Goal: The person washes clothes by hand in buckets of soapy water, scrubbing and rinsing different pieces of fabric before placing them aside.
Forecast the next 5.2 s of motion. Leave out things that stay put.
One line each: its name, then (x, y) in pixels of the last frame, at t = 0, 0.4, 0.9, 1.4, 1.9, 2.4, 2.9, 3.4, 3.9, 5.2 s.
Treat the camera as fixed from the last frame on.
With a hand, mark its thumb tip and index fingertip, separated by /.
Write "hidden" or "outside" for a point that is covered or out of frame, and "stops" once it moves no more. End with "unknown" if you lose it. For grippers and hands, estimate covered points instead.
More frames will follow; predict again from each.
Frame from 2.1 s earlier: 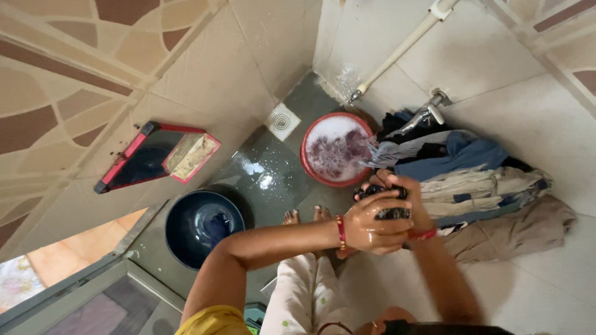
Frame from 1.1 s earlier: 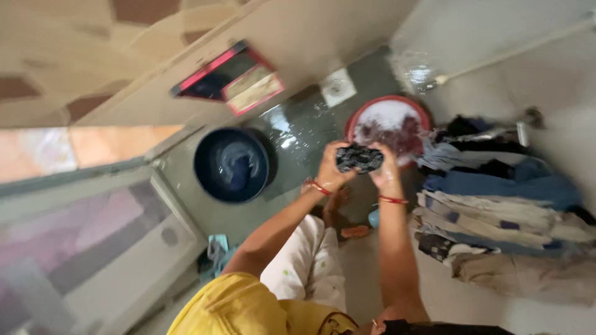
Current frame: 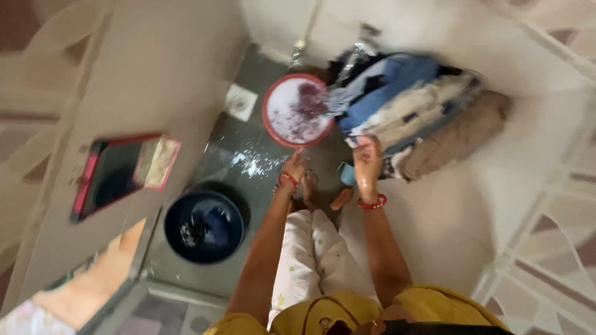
beige garment: (458, 136) (488, 135) (513, 180) (363, 149) (304, 118) (291, 102) (312, 96) (295, 94) (294, 95) (302, 87)
left hand: (308, 159)/(302, 148) (366, 142)/(368, 131) (419, 178)/(426, 128) (307, 138)/(317, 119) (295, 126)/(295, 120) (303, 132)/(297, 111) (275, 118)/(276, 111) (286, 112)/(292, 113) (272, 110)/(284, 106) (317, 101)/(320, 96)
right hand: (358, 148)/(363, 141) (437, 161)/(459, 153) (538, 197)/(542, 193) (402, 164)/(401, 166) (337, 137)/(335, 131) (322, 108)/(320, 104) (361, 86)/(357, 89) (295, 133)/(293, 129) (311, 109)/(309, 84) (333, 99)/(333, 84)

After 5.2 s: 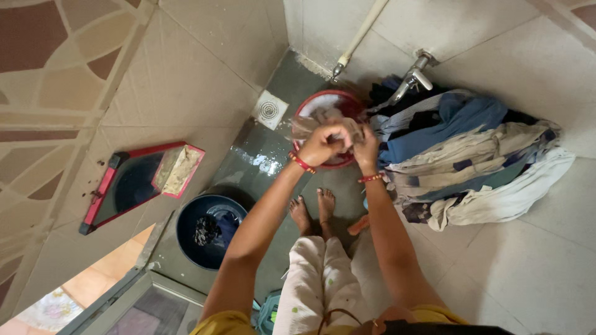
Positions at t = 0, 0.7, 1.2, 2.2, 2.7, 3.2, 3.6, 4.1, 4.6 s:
beige garment: (328, 130) (335, 134) (326, 135) (325, 153) (335, 136) (352, 135) (327, 136) (325, 157) (337, 141)
left hand: (342, 145)/(346, 141) (311, 148)/(309, 121) (318, 150)/(316, 126) (318, 169)/(316, 153) (320, 154)/(316, 125) (317, 157)/(322, 119) (323, 157)/(322, 135) (314, 171)/(315, 155) (317, 157)/(311, 128)
right hand: (356, 136)/(359, 122) (366, 146)/(364, 128) (342, 157)/(342, 137) (334, 158)/(341, 148) (363, 148)/(362, 131) (389, 161)/(385, 133) (322, 149)/(332, 133) (329, 155)/(336, 145) (359, 155)/(361, 139)

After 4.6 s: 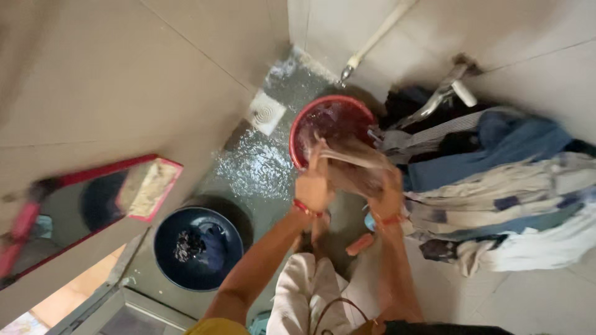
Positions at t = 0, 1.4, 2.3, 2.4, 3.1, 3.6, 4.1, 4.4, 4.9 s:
beige garment: (351, 166) hidden (360, 173) (369, 181) (369, 161) (347, 174) (349, 166) (344, 185) (375, 207)
left hand: (327, 183)/(322, 150) (321, 187)/(316, 178) (356, 179)/(362, 188) (343, 165)/(370, 179) (332, 160)/(353, 172) (345, 184)/(370, 171) (324, 182)/(340, 184) (329, 166)/(350, 153) (397, 262)/(400, 233)
right hand: (376, 183)/(379, 165) (332, 166)/(338, 152) (391, 206)/(395, 207) (384, 225)/(394, 224) (417, 141)/(424, 136) (353, 166)/(351, 152) (356, 170)/(368, 139) (345, 200)/(374, 185) (402, 186)/(387, 177)

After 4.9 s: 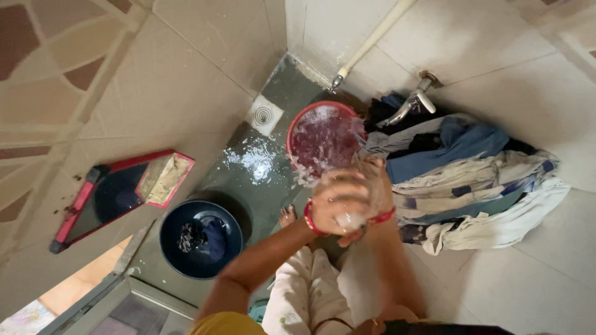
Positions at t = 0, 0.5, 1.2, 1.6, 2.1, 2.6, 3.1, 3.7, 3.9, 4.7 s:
beige garment: (354, 197) (338, 170) (333, 185) (240, 247) (215, 225) stops
white garment with black band: (500, 227) (500, 227) (500, 227) (500, 227) (500, 227) (507, 217) (510, 257) (422, 221) (356, 221) (304, 197)
left hand: (358, 226)/(362, 206) (354, 207)/(360, 201) (323, 208)/(328, 196) (210, 251)/(190, 254) (247, 235)/(235, 226) (374, 194)/(378, 183) (430, 244)/(439, 217) (335, 222)/(337, 197) (301, 250)/(293, 208) (281, 219)/(282, 219)
right hand: (368, 173)/(357, 166) (321, 162)/(322, 159) (325, 161)/(314, 163) (243, 239)/(244, 238) (305, 229)/(305, 223) (453, 220)/(491, 232) (513, 278)/(513, 267) (369, 235)/(374, 224) (315, 242)/(319, 228) (354, 202)/(350, 190)

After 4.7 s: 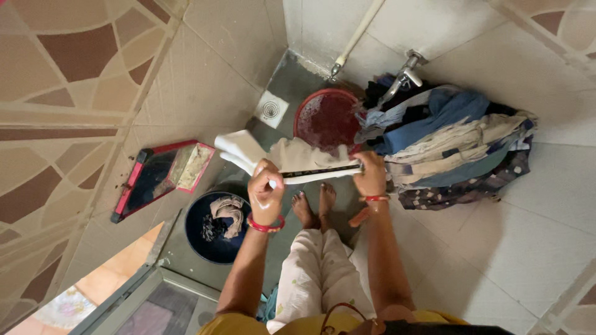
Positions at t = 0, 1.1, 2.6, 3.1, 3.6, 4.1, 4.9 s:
white garment with black band: (303, 161) (377, 146) (331, 138) (372, 126) (361, 112) (335, 145) (342, 123)
left hand: (285, 183)/(284, 182) (329, 185)/(340, 155) (325, 155)/(326, 149) (336, 156)/(337, 116) (333, 134)/(342, 118) (325, 153)/(328, 147) (324, 137)/(322, 117)
right hand: (356, 170)/(351, 158) (411, 189)/(426, 155) (344, 153)/(348, 139) (419, 164)/(421, 130) (386, 142)/(388, 114) (339, 151)/(346, 138) (360, 140)/(361, 115)

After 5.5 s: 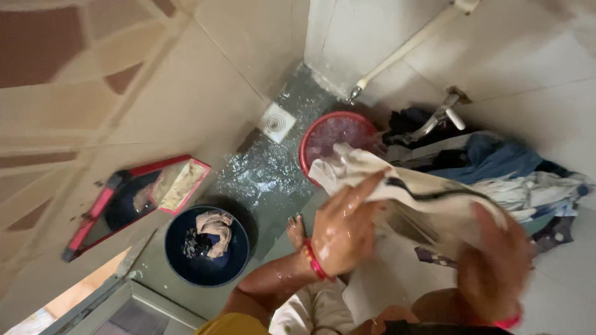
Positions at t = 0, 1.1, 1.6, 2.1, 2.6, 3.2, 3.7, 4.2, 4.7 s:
white garment with black band: (414, 205) (331, 158) (353, 172) (359, 176) (337, 164) (344, 188) (351, 179) (350, 189) (355, 194)
left hand: (363, 224)/(375, 206) (331, 174)/(329, 166) (360, 175)/(357, 164) (344, 162)/(340, 156) (328, 168)/(323, 164) (338, 200)/(338, 198) (311, 178)/(324, 178) (337, 168)/(350, 166) (346, 166)/(351, 157)
right hand: (471, 248)/(473, 207) (336, 168)/(339, 163) (367, 211)/(371, 200) (391, 216)/(395, 207) (340, 182)/(343, 181) (341, 181)/(342, 175) (360, 169)/(361, 161) (345, 181)/(356, 172) (352, 225)/(373, 193)

